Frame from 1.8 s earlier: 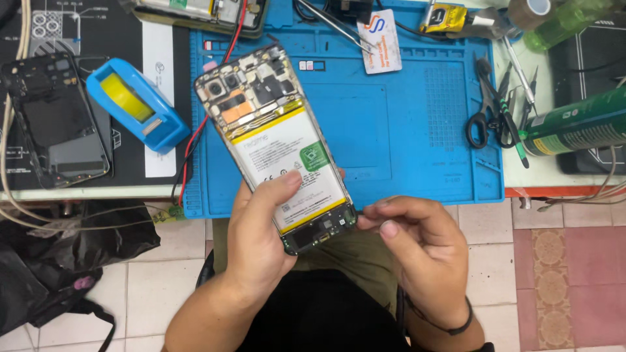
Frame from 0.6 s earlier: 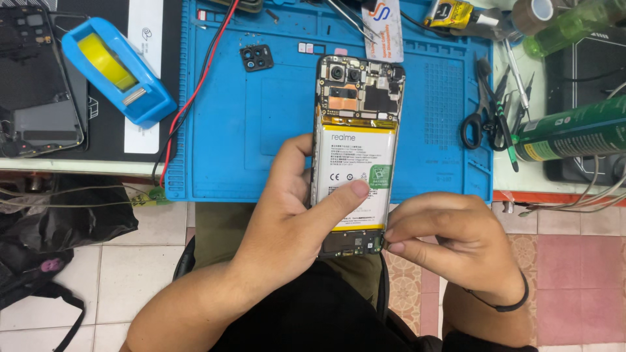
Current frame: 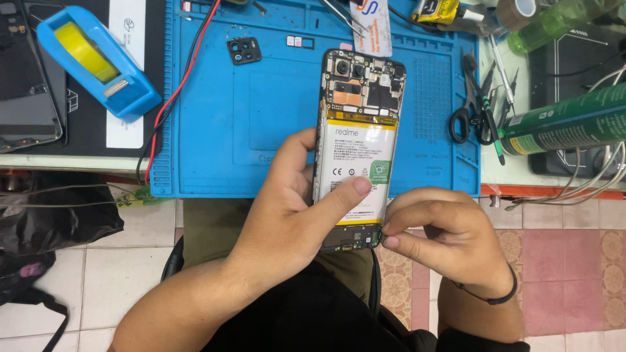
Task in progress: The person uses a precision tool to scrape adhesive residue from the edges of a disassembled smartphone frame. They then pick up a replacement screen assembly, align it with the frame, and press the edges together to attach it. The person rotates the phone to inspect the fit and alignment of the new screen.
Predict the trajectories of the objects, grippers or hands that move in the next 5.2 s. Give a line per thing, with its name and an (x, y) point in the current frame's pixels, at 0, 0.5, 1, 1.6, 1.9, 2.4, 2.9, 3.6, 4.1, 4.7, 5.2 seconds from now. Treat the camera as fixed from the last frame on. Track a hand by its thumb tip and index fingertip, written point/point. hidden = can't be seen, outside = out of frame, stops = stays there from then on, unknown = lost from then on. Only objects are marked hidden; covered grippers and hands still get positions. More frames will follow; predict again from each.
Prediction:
realme smartphone without back cover: (357, 153) (354, 150) (361, 151) (391, 143) (395, 146) (400, 151) (407, 145) (447, 156) (450, 162) (465, 166) (460, 167)
left hand: (361, 183)/(346, 138) (359, 180)/(346, 135) (369, 178)/(357, 135) (396, 183)/(381, 134) (395, 189)/(383, 138) (397, 189)/(386, 138) (403, 189)/(391, 138) (424, 218)/(406, 161) (423, 221)/(411, 163) (421, 229)/(414, 169) (419, 227)/(412, 177)
right hand: (390, 244)/(392, 230) (389, 239)/(390, 228) (390, 243)/(397, 230) (402, 245)/(411, 230) (412, 244)/(416, 231) (410, 248)/(417, 236) (412, 246)/(422, 234) (433, 254)/(444, 248) (426, 260)/(440, 250) (426, 264)/(445, 255) (418, 257)/(439, 255)

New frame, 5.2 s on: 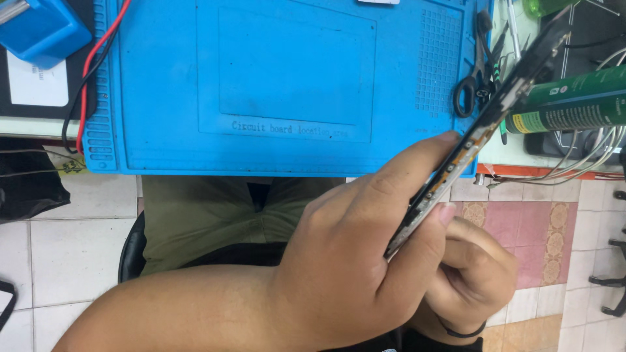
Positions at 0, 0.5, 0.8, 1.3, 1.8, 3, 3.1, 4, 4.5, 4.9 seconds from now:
realme smartphone without back cover: (471, 145) (436, 156) (416, 159) (394, 145) (251, 152) (247, 189) (249, 190) (254, 167) stops
left hand: (428, 219)/(426, 158) (420, 214)/(406, 148) (409, 216)/(395, 150) (383, 207)/(368, 135) (291, 199)/(264, 134) (274, 215)/(280, 175) (276, 217)/(282, 176) (284, 204)/(261, 141) (282, 203)/(252, 140) (282, 203)/(251, 138)
right hand: (408, 240)/(431, 239) (396, 238)/(408, 217) (384, 244)/(387, 221) (381, 241)/(387, 217) (358, 221)/(362, 195) (355, 216)/(353, 199) (359, 216)/(355, 200) (340, 210)/(347, 194) (342, 214)/(345, 198) (341, 215)/(345, 199)

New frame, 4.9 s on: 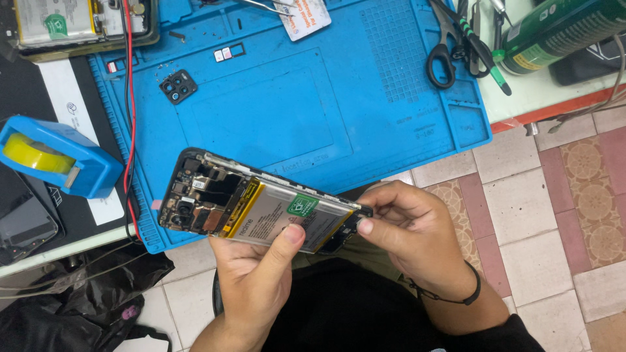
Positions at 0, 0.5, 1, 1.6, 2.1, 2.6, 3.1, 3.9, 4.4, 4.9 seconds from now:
realme smartphone without back cover: (263, 206) (261, 210) (264, 215) (253, 186) (261, 184) (259, 180) (240, 183) (208, 155) (216, 127) (237, 133)
left hand: (294, 232)/(252, 188) (296, 236)/(256, 193) (301, 238)/(267, 197) (275, 213)/(236, 172) (279, 211)/(246, 173) (281, 212)/(245, 171) (265, 214)/(228, 173) (227, 174)/(190, 136) (235, 144)/(196, 104) (255, 152)/(221, 118)
right hand: (363, 223)/(361, 207) (360, 226)/(359, 207) (360, 226)/(359, 210) (360, 221)/(348, 186) (365, 214)/(350, 185) (359, 217)/(345, 185) (377, 206)/(366, 179) (436, 157)/(424, 140) (422, 122)/(409, 103) (330, 176)/(318, 150)

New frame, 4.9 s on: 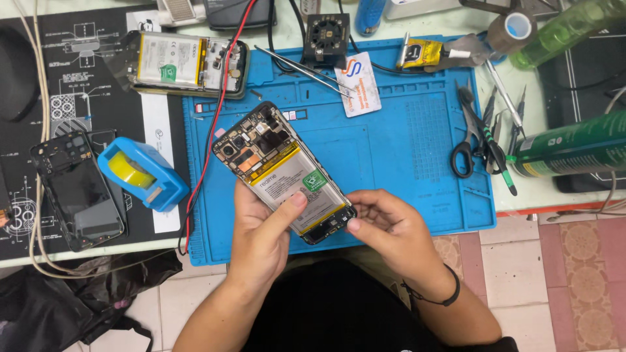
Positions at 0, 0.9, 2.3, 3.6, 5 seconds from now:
realme smartphone without back cover: (284, 174) (303, 159) (302, 194) (344, 205) (358, 209)
left hand: (299, 197)/(275, 162) (317, 181)/(294, 143) (321, 214)/(315, 183) (343, 227)/(346, 198) (365, 273)/(354, 182)
right hand: (353, 224)/(346, 199) (369, 213)/(360, 188) (383, 208)/(382, 202) (375, 210)/(370, 193) (370, 184)/(360, 176)

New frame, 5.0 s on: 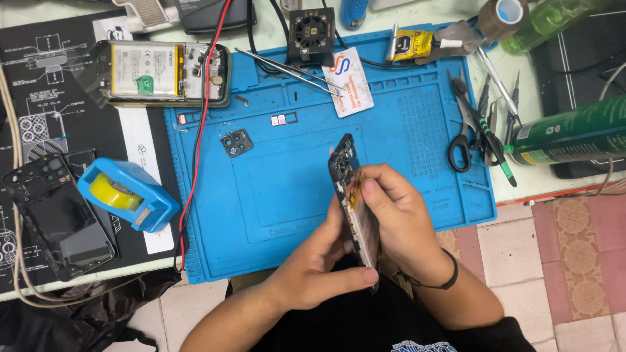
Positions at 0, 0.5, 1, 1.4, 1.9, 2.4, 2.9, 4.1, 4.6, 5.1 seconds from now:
realme smartphone without back cover: (356, 210) (349, 199) (349, 199) (350, 197) (345, 196) (346, 196) (346, 196) (341, 195) stops
left hand: (368, 277)/(350, 183) (372, 273)/(337, 176) (375, 275)/(340, 179) (375, 276)/(343, 181) (372, 275)/(339, 180) (372, 274)/(341, 181) (372, 273)/(341, 180) (369, 269)/(336, 179) stops
right hand: (366, 183)/(355, 175) (372, 227)/(378, 197) (375, 226)/(382, 196) (376, 227)/(382, 201) (372, 225)/(378, 201) (373, 225)/(379, 203) (372, 225)/(378, 203) (368, 220)/(374, 200) stops

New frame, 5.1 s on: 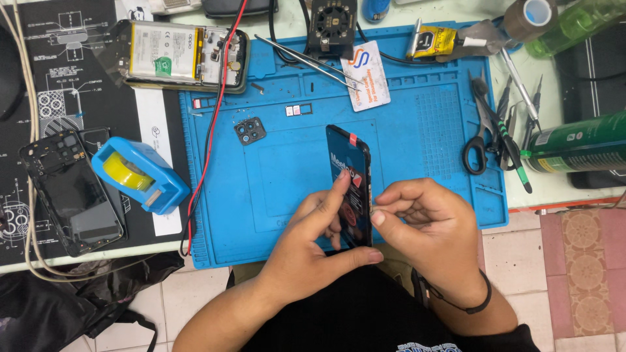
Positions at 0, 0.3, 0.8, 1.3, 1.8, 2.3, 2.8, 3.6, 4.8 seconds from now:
realme smartphone without back cover: (351, 190) (352, 190) (357, 188) (362, 186) (360, 186) (359, 187) (359, 185) (365, 168) (307, 207)
left hand: (375, 264)/(347, 173) (376, 264)/(347, 173) (379, 262)/(352, 173) (382, 261)/(356, 171) (381, 261)/(352, 171) (381, 261)/(354, 171) (382, 259)/(354, 169) (354, 215)/(324, 154) (259, 181)/(341, 165)
right hand: (378, 215)/(383, 197) (378, 215)/(384, 197) (383, 213)/(389, 195) (388, 211)/(395, 193) (386, 211)/(394, 194) (386, 210)/(392, 194) (386, 209)/(393, 193) (394, 185)/(390, 162) (316, 227)/(330, 171)

